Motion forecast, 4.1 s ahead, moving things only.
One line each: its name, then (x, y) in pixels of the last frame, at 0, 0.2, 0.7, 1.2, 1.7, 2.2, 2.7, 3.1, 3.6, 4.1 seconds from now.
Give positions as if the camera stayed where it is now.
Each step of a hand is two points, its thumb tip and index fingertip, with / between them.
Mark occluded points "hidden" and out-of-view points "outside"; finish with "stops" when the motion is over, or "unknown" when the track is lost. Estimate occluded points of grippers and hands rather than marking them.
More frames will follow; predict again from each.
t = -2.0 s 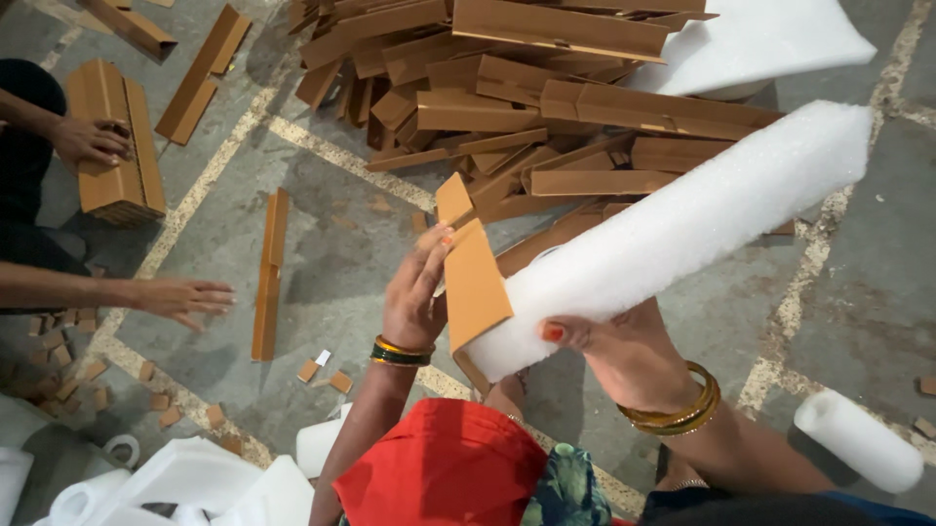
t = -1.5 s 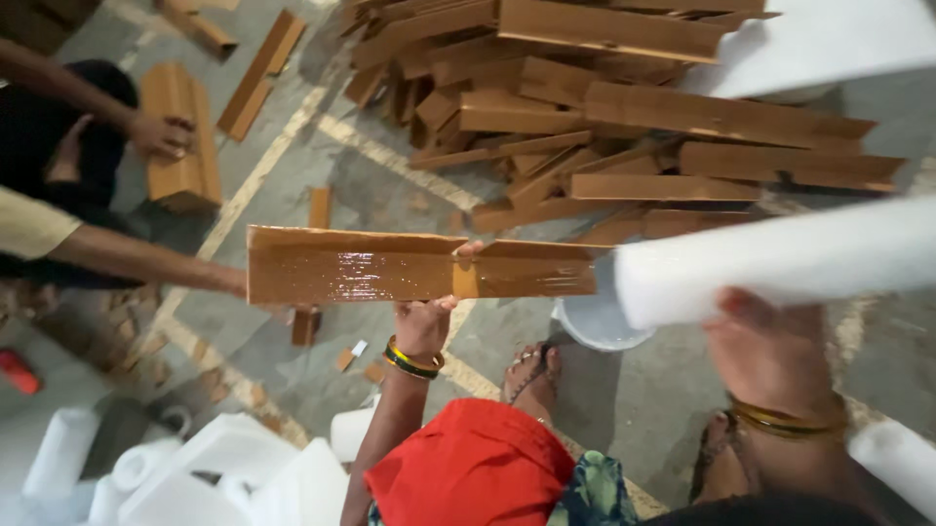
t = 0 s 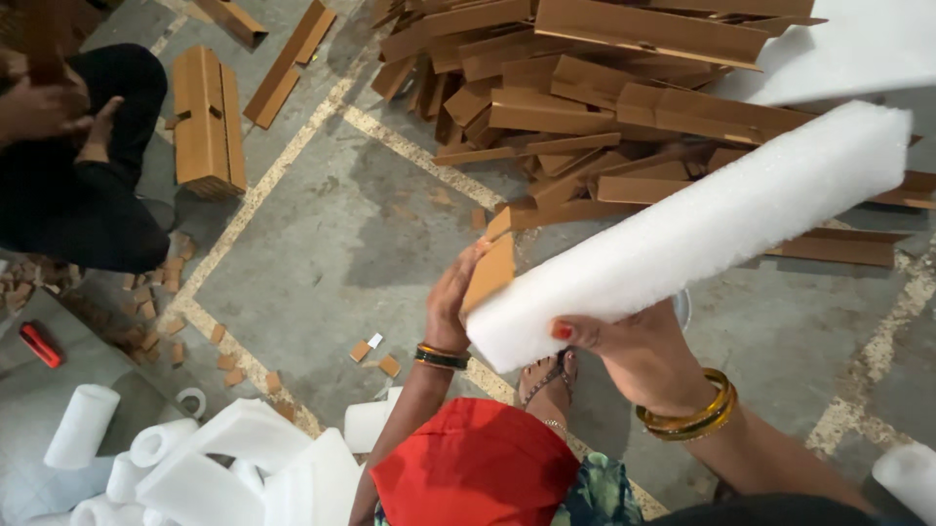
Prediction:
long white foam stick: (687, 234) (670, 228) (686, 220) (695, 218) (802, 224) (896, 282) (873, 284) (817, 265) (635, 234) (629, 224)
notched brown cardboard angle strip: (493, 263) (414, 239) (300, 306) (317, 298) stops
notched brown cardboard angle strip: (604, 250) (604, 250) (604, 250) (604, 250) (604, 250) (604, 250) (604, 250) (514, 286) (531, 308) (532, 304)
left hand: (494, 286)/(479, 250) (459, 272)/(439, 252) (324, 303)/(309, 301) (385, 295)/(382, 302) (546, 281)/(517, 257) (544, 289)/(514, 254) (526, 269)/(524, 265) (476, 274)/(474, 274) (529, 279)/(537, 244) (545, 259)/(524, 232)
right hand: (565, 330)/(565, 286) (572, 328)/(563, 287) (662, 243)/(673, 228) (663, 244)/(665, 220) (705, 254)/(714, 226) (767, 303)/(781, 282) (754, 311)/(771, 285) (709, 302)/(723, 269) (594, 223)/(576, 222) (568, 213)/(569, 212)

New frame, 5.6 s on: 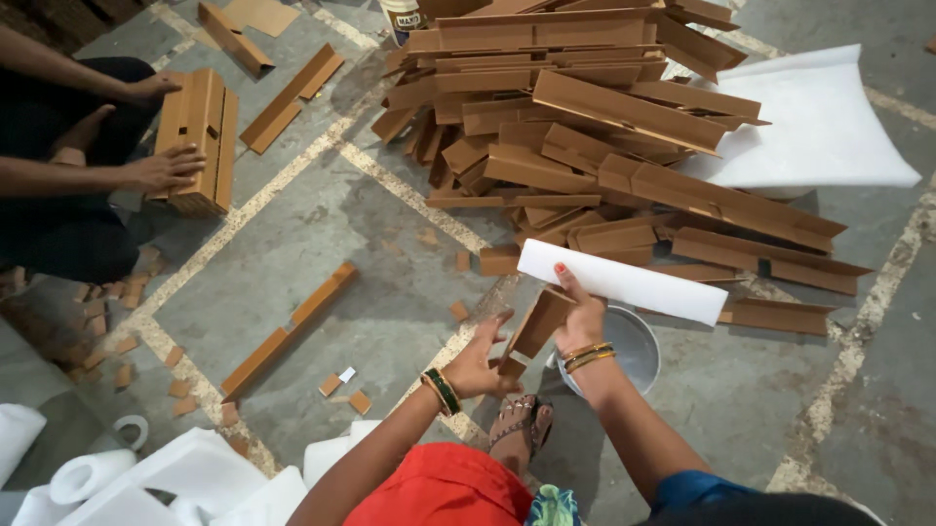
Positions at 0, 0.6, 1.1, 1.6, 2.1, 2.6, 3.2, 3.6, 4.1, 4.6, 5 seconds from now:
long white foam stick: (623, 283) (610, 289) (598, 288) (665, 320) (668, 338) (658, 347) (683, 311) (643, 328) (846, 357) (792, 308) (697, 281)
notched brown cardboard angle strip: (532, 333) (527, 346) (521, 364) (458, 333) (466, 347) (469, 343) (475, 322) (464, 277) (570, 289) (538, 374) (526, 409)
left hand: (522, 390)/(510, 310) (515, 397)/(521, 339) (514, 405)/(520, 353) (459, 368)/(461, 341) (465, 370)/(467, 343) (469, 365)/(470, 338) (478, 352)/(471, 325) (474, 317)/(471, 291) (558, 274)/(556, 255) (579, 335)/(585, 329) (588, 345)/(598, 340)
right hand: (560, 272)/(568, 269) (550, 283)/(554, 284) (541, 284)/(543, 286) (608, 357)/(617, 342) (614, 369)/(620, 356) (610, 366)/(615, 352) (633, 362)/(642, 348) (609, 362)/(610, 359) (714, 354)/(736, 329) (682, 329)/(695, 312) (625, 340)/(646, 319)

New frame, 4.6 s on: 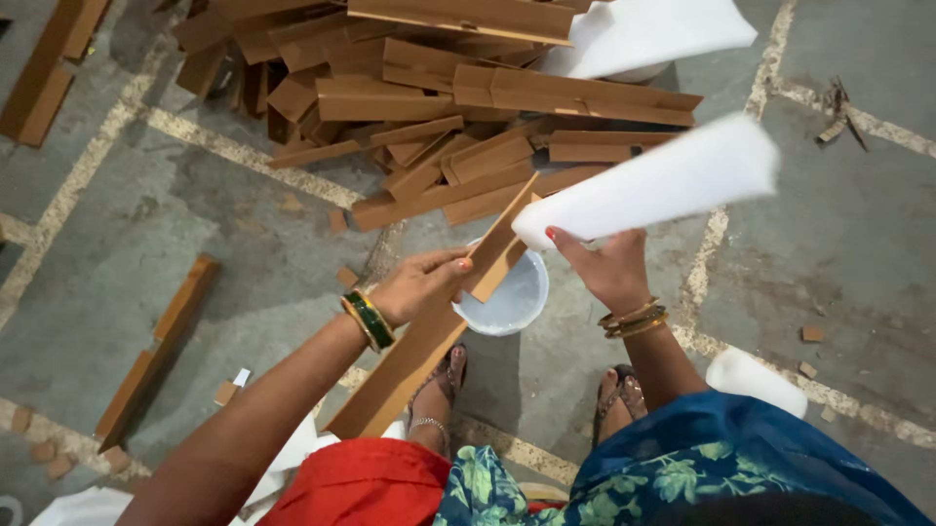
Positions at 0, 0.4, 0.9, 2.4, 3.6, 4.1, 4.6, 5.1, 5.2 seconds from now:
long white foam stick: (643, 183) (554, 180) (542, 203) (601, 254) (583, 204) (594, 138) (524, 240) (566, 238) (596, 226)
notched brown cardboard angle strip: (436, 319) (432, 356) (436, 344) (406, 309) (431, 319) (447, 315) (379, 261) (389, 274) (397, 280)
left hand: (462, 268)/(470, 258) (472, 276)/(484, 265) (459, 301)/(468, 269) (406, 277)/(395, 225) (452, 294)/(438, 229) (459, 306)/(447, 231) (362, 249)/(330, 183) (383, 242)/(383, 195) (389, 251)/(391, 206)
right hand: (551, 234)/(560, 213) (500, 262)/(518, 233) (484, 283)/(496, 258) (541, 281)/(543, 259) (509, 270)/(515, 241) (535, 187)/(556, 173) (513, 286)/(514, 256) (546, 290)/(542, 265) (569, 263)/(561, 239)

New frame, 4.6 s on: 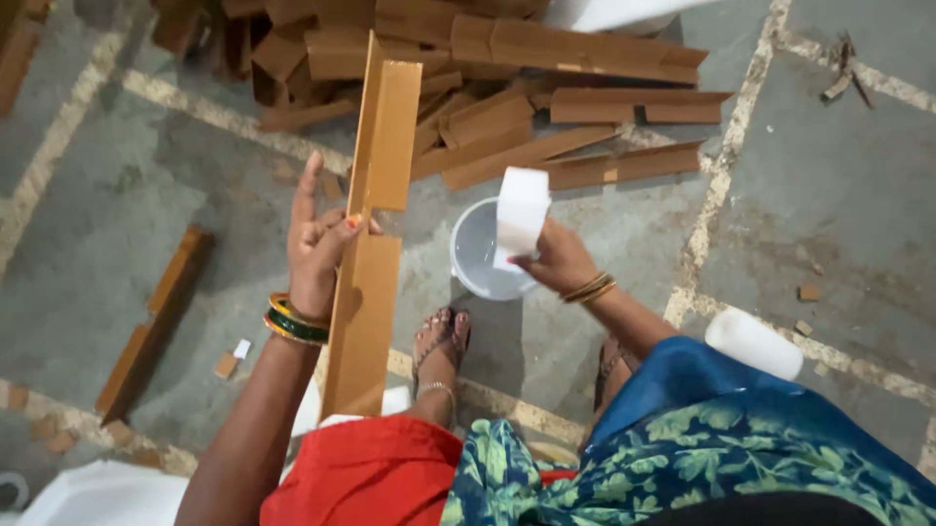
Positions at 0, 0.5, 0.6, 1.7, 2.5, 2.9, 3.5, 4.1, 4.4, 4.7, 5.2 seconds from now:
long white foam stick: (521, 216) (563, 214) (595, 200) (640, 208) (629, 141) (581, 154) (553, 164) (548, 185) (557, 188) (553, 185) (535, 226)
notched brown cardboard angle strip: (371, 241) (381, 254) (389, 261) (456, 296) (407, 164) (403, 176) (380, 215) (331, 241) (331, 259) (331, 277) (278, 277)
left hand: (353, 228)/(315, 158) (374, 221)/(372, 170) (381, 230)/(380, 182) (459, 270)/(462, 204) (431, 241)/(392, 155) (442, 267)/(393, 174) (408, 266)/(405, 240) (385, 269)/(370, 250) (385, 288)/(371, 246) (415, 301)/(390, 243) (348, 292)/(309, 249)
right hand: (509, 264)/(510, 233) (543, 267)/(538, 241) (566, 240)/(557, 215) (558, 178)/(580, 157) (523, 186)/(538, 161) (478, 213)/(487, 185) (467, 244)/(469, 206) (483, 262)/(483, 243) (487, 246)/(483, 224) (463, 267)/(468, 247) (508, 254)/(511, 233)

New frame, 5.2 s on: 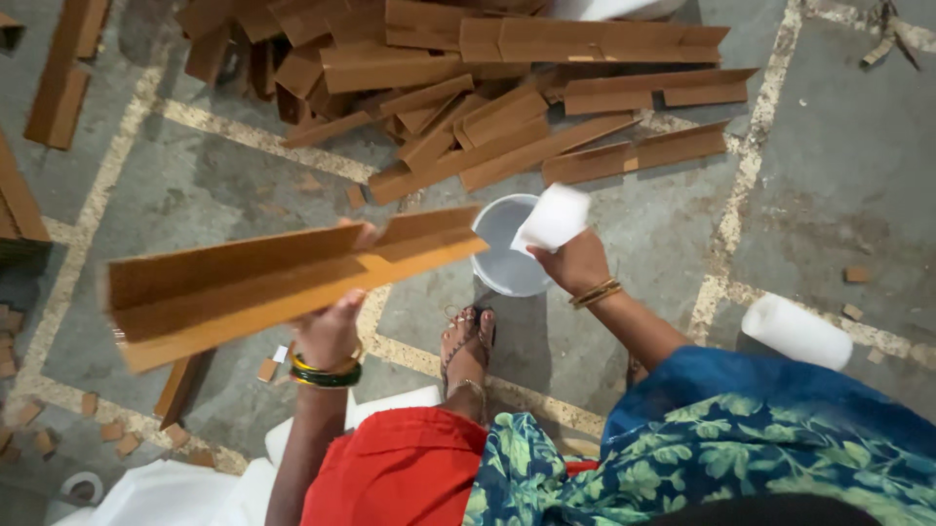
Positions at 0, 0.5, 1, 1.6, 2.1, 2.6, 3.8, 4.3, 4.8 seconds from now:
long white foam stick: (551, 221) (518, 233) (585, 189) (583, 175) (586, 187) (541, 182) (593, 330) (571, 334) (565, 343)
notched brown cardboard angle strip: (300, 281) (259, 284) (329, 306) (339, 339) (399, 343) (334, 325) (347, 251) (328, 256) (294, 267)
left hand: (366, 292)/(328, 253) (336, 287)/(294, 251) (403, 309)/(374, 252) (431, 330)/(402, 264) (469, 330)/(435, 263) (413, 321)/(375, 252) (416, 278)/(380, 233) (399, 278)/(361, 231) (375, 286)/(341, 237)
right hand: (526, 250)/(527, 229) (537, 285)/(532, 249) (532, 238)/(524, 226) (518, 226)/(529, 215) (483, 256)/(494, 244) (497, 244)/(521, 222) (510, 292)/(521, 267) (510, 290)/(521, 274) (517, 275)/(531, 268)

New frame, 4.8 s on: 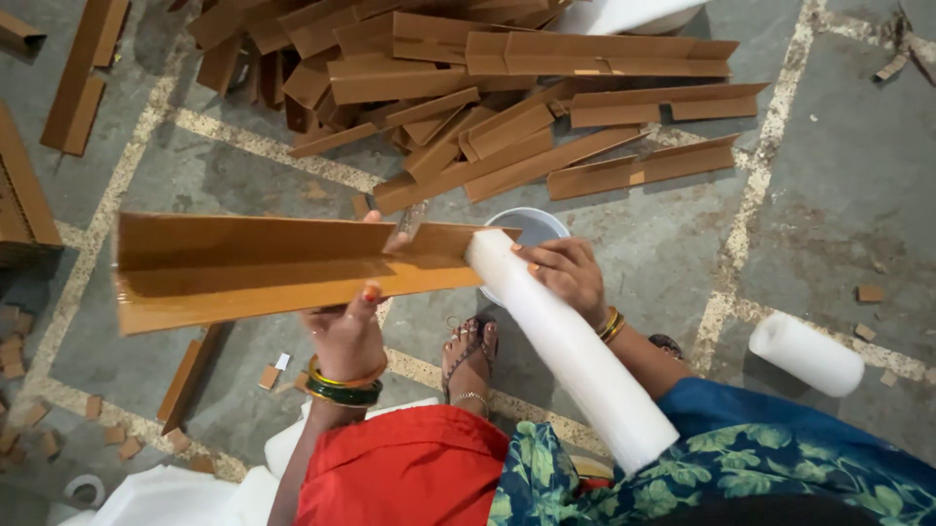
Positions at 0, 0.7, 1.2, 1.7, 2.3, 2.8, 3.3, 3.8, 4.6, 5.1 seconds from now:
long white foam stick: (570, 345) (590, 297) (636, 208) (615, 197) (593, 194) (591, 176) (585, 189) (570, 197) (554, 378) (647, 323)
notched brown cardboard angle strip: (300, 266) (270, 273) (266, 299) (337, 330) (368, 356) (343, 368) (393, 364) (365, 292) (348, 226) (351, 256)
left hand: (379, 285)/(347, 236) (290, 291)/(273, 237) (303, 325)/(281, 244) (420, 332)/(392, 261) (452, 346)/(417, 277) (424, 361)/(391, 296) (455, 338)/(429, 286) (440, 304)/(410, 241) (413, 267)/(409, 247) (391, 280)/(386, 264)
right hand: (522, 275)/(537, 269) (565, 282)/(561, 266) (583, 267)/(586, 244) (543, 236)/(549, 220) (502, 258)/(506, 244) (516, 240)/(524, 227) (503, 243)/(508, 230) (502, 258)/(509, 244) (470, 300)/(479, 277) (518, 276)/(532, 248)

